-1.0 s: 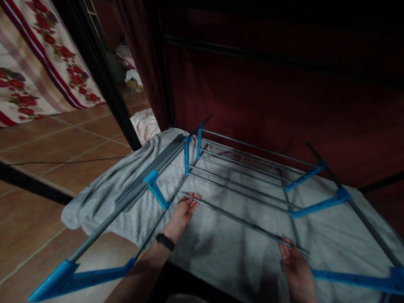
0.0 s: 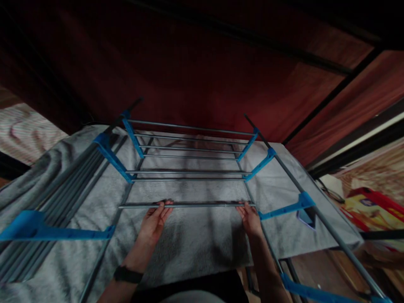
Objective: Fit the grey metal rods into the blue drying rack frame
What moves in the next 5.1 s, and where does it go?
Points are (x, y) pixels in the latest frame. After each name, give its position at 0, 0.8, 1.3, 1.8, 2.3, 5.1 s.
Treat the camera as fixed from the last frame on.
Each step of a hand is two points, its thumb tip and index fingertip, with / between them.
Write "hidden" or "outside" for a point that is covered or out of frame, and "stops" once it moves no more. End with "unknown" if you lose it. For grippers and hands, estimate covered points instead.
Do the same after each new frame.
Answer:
grey metal rod: (189, 205) (185, 206) (181, 206) (171, 205) (193, 142) (204, 204)
left hand: (165, 205)/(161, 206) (186, 208)/(183, 206) (183, 206)/(180, 204) (204, 209)/(200, 210) (211, 211)/(212, 202) (143, 200)/(139, 208)
right hand: (245, 203)/(246, 206) (231, 204)/(231, 203) (235, 205)/(235, 205) (243, 218)/(243, 216) (212, 224)/(203, 229) unknown

